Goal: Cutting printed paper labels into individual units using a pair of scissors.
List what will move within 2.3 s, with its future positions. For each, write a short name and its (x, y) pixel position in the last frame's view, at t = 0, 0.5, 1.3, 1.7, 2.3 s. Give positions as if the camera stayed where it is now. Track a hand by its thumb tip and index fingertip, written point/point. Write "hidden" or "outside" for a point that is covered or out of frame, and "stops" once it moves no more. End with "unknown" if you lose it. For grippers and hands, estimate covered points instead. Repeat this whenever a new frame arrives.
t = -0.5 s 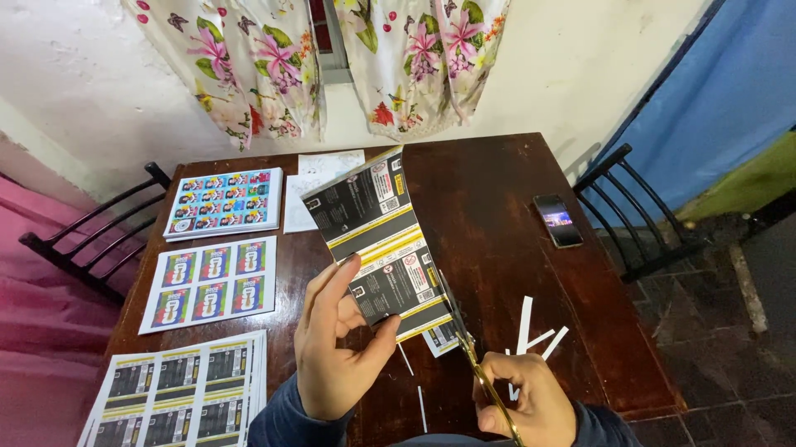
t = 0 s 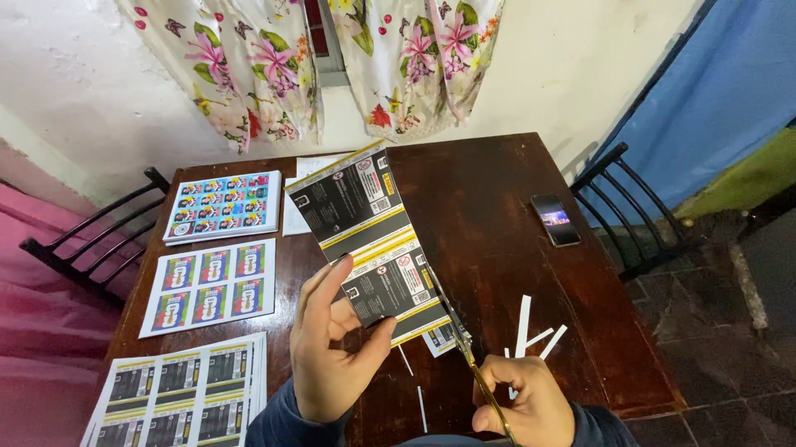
black and yellow label sheet: (371, 246) (371, 245) (402, 265) (416, 272) (420, 270)
gold-handled scissors: (468, 353) (464, 351) (475, 356) (481, 360) (486, 360)
left hand: (389, 320)/(347, 258) (390, 323)/(344, 259) (410, 341)/(373, 270) (422, 350)/(390, 277) (429, 345)/(398, 277)
right hand: (473, 422)/(495, 407) (466, 419)/(496, 402) (481, 417)/(489, 403) (476, 413)/(489, 395) (468, 401)/(500, 397)

